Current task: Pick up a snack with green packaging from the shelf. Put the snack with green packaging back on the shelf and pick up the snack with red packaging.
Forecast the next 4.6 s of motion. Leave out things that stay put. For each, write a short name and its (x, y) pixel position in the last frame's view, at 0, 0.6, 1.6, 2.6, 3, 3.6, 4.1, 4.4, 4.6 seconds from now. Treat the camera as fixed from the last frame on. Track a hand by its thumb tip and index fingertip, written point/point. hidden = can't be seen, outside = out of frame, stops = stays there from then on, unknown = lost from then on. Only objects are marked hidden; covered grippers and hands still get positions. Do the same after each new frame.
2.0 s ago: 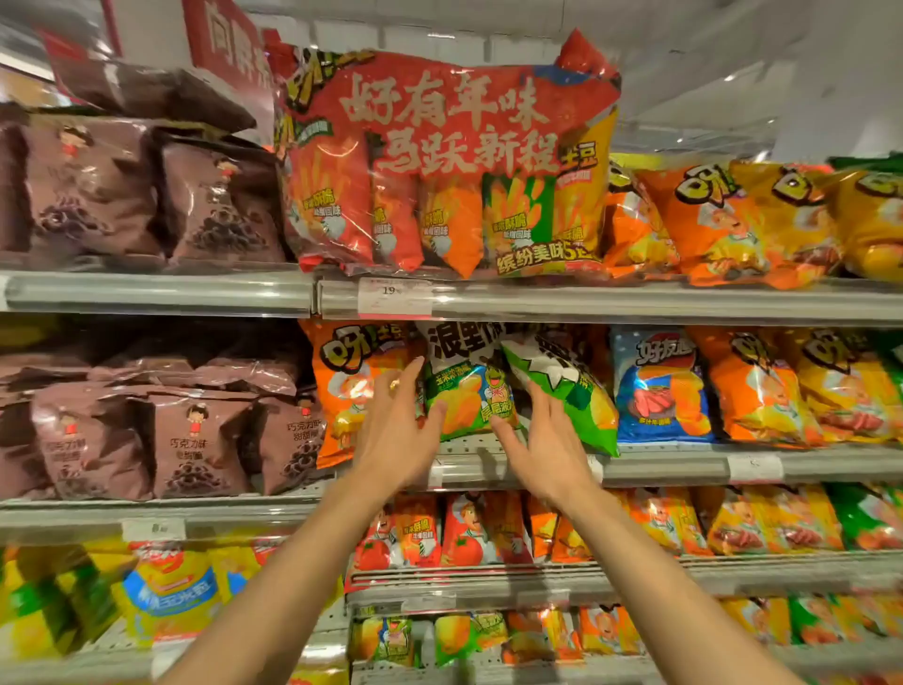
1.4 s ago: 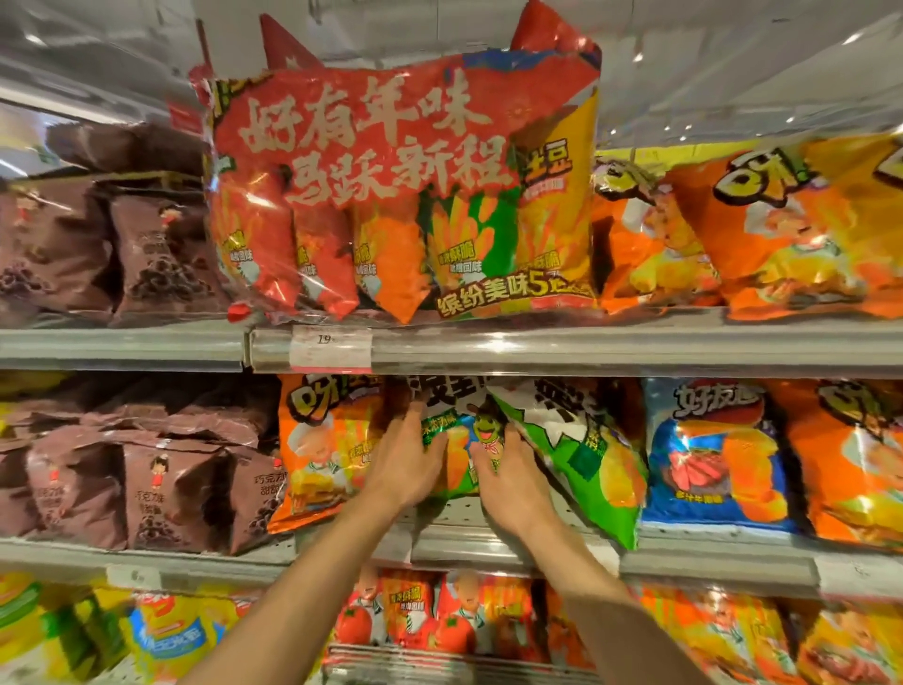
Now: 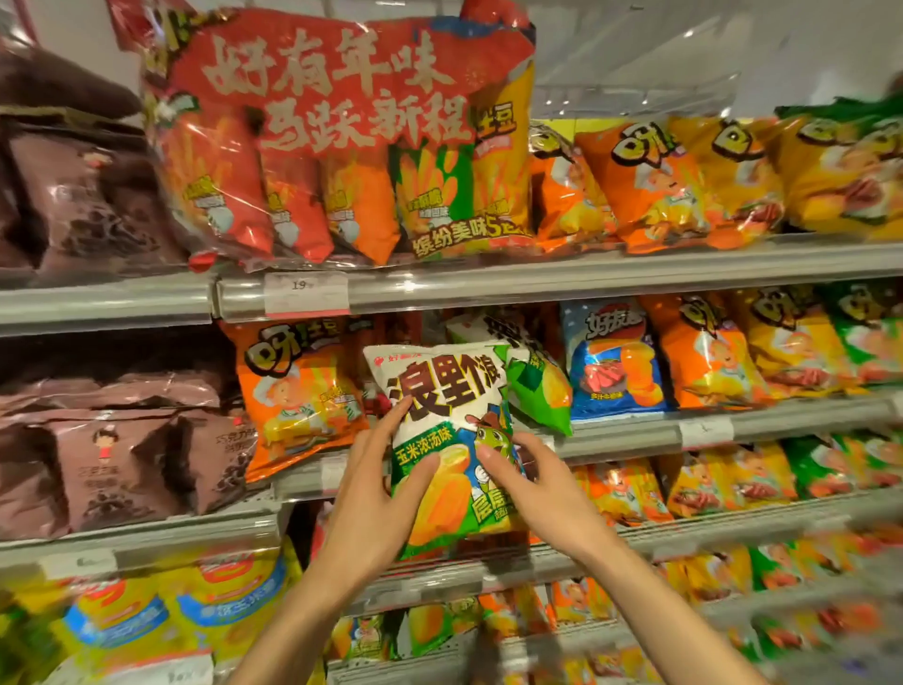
green and white corn chip bag: (449, 445) (862, 478) outside outside outside outside outside outside outside
left hand: (435, 455)/(409, 394) (838, 486)/(811, 410) outside outside outside outside outside outside outside
right hand: (482, 448)/(486, 445) (902, 496)/(885, 487) outside outside outside outside outside outside outside

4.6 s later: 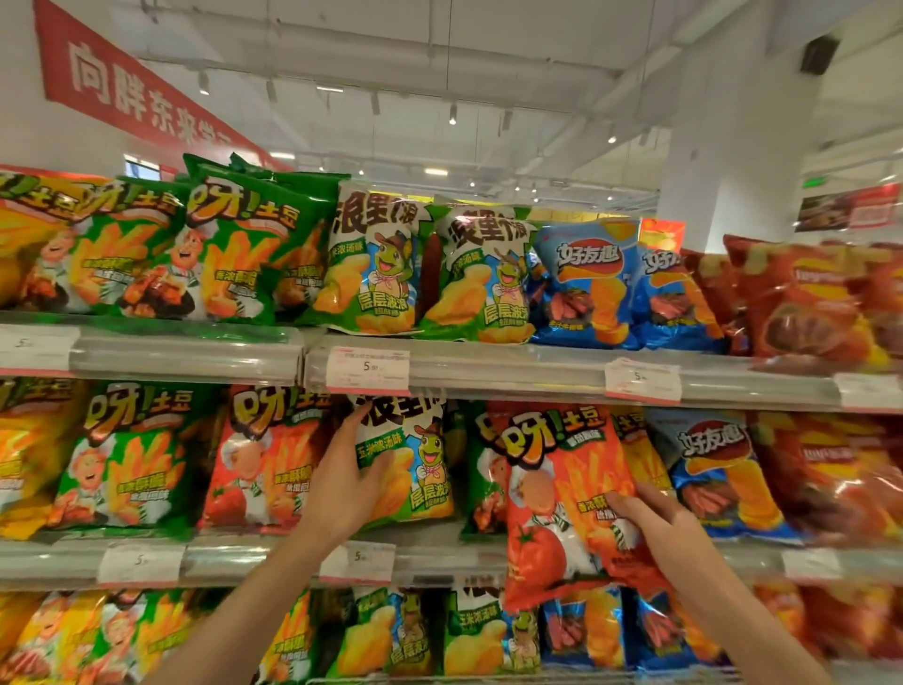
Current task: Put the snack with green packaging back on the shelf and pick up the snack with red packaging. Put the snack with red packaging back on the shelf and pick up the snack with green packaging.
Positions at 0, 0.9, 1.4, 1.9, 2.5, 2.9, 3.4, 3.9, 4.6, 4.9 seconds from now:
red tomato potato stick bag: (571, 501) (516, 551) (236, 596) outside outside outside outside outside outside outside
left hand: (393, 450)/(367, 402) (478, 538)/(447, 471) (136, 602)/(116, 519) outside outside outside outside outside outside outside
right hand: (603, 493)/(614, 480) (553, 552)/(557, 533) (296, 589)/(303, 568) outside outside outside outside outside outside outside

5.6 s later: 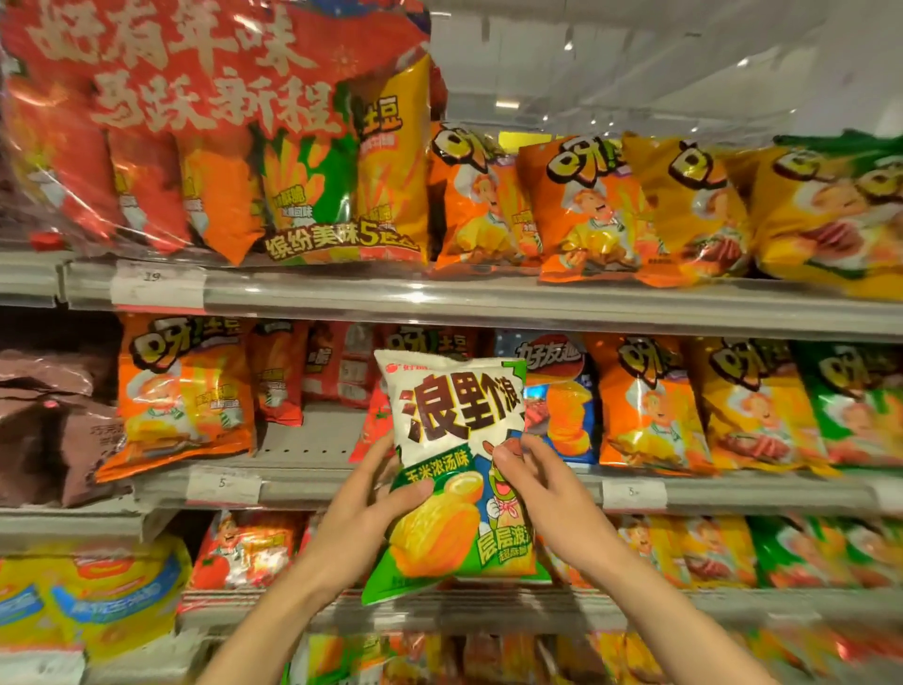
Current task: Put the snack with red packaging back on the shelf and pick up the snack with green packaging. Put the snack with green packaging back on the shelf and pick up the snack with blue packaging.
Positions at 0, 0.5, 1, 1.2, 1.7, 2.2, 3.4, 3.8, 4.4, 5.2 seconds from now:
green and white corn chip bag: (456, 473) (802, 505) outside outside outside outside outside outside outside outside
left hand: (427, 487)/(407, 435) (869, 531)/(827, 465) outside outside outside outside outside outside outside outside
right hand: (495, 453)/(499, 444) outside outside outside outside outside outside outside outside outside

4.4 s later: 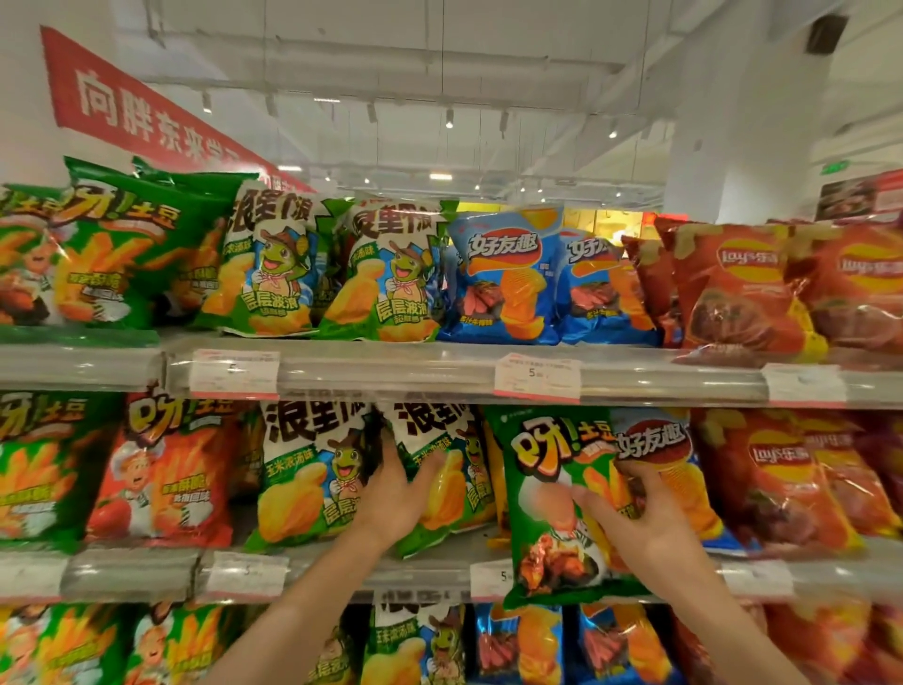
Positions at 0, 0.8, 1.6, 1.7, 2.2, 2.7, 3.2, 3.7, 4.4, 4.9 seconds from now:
green and white corn chip bag: (440, 469) (411, 452) stops
green potato stick bag: (567, 501) (477, 521) outside outside outside outside outside outside outside outside
left hand: (441, 445)/(385, 423) (469, 513)/(435, 448) outside outside outside outside outside outside outside outside
right hand: (577, 483)/(612, 459) (503, 512)/(529, 480) outside/(31, 521) outside outside outside outside outside outside outside

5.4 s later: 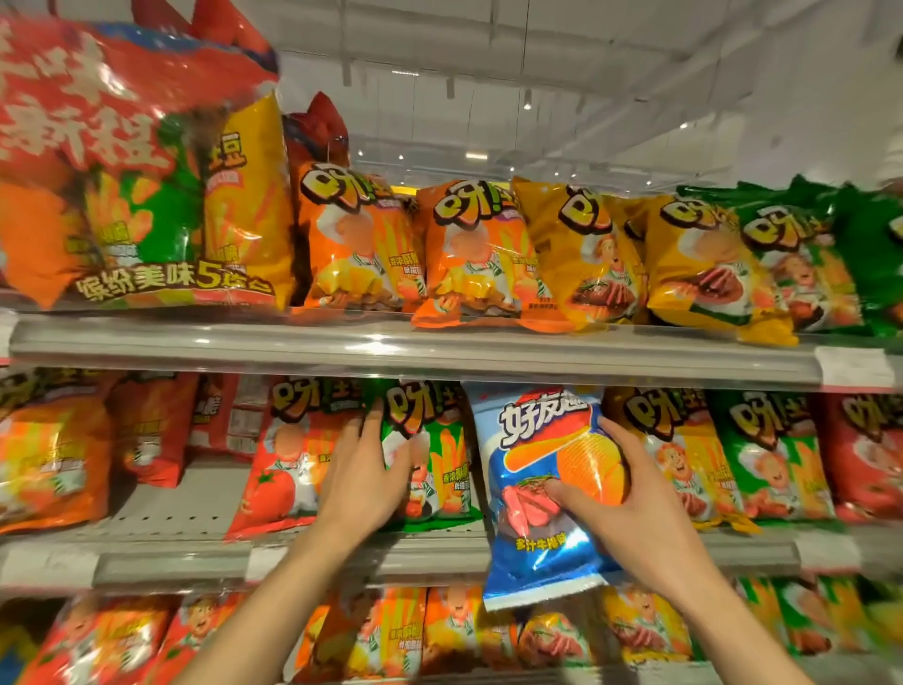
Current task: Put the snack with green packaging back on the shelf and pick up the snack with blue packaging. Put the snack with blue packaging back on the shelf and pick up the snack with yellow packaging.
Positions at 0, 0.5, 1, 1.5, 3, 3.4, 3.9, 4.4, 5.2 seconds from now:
green potato stick bag: (427, 452) (395, 436) stops
blue chip bag: (547, 491) (454, 499) (564, 553) outside outside outside outside outside outside
left hand: (414, 436)/(374, 406) (425, 484)/(396, 422) (538, 539)/(498, 459) outside outside outside outside outside outside
right hand: (547, 486)/(590, 420) (468, 503)/(506, 440) (582, 551)/(610, 481) outside outside outside outside outside outside

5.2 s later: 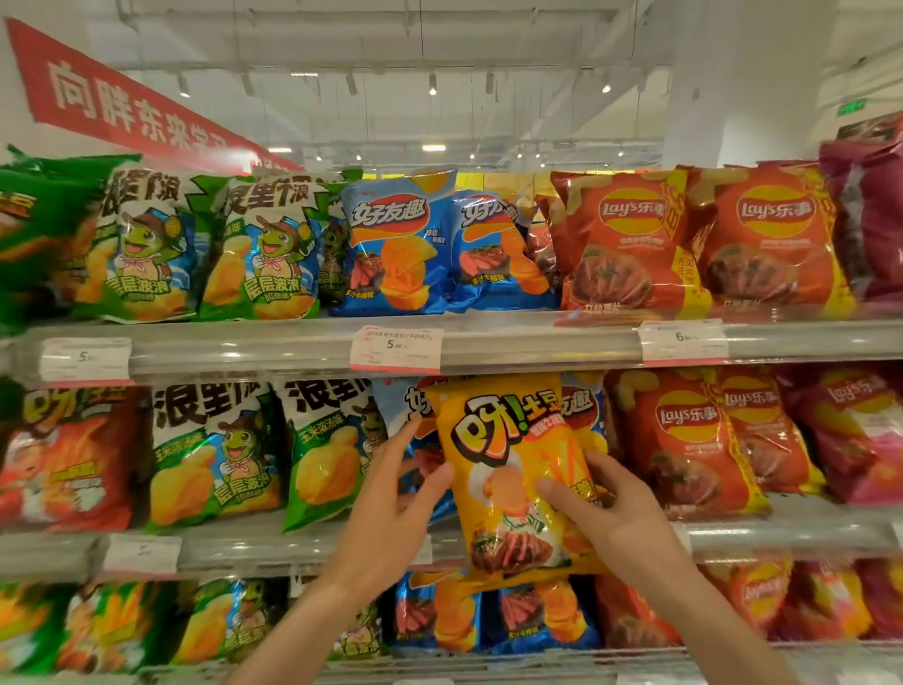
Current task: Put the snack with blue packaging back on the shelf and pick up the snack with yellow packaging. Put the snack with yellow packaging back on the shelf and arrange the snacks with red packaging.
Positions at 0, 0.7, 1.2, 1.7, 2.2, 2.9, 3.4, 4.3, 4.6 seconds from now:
yellow potato stick bag: (515, 473) (178, 525) outside outside outside outside outside outside outside
left hand: (451, 469)/(426, 410) (103, 538)/(65, 461) outside outside outside outside outside outside outside
right hand: (542, 484)/(558, 455) (170, 536)/(240, 484) outside outside outside outside outside outside outside

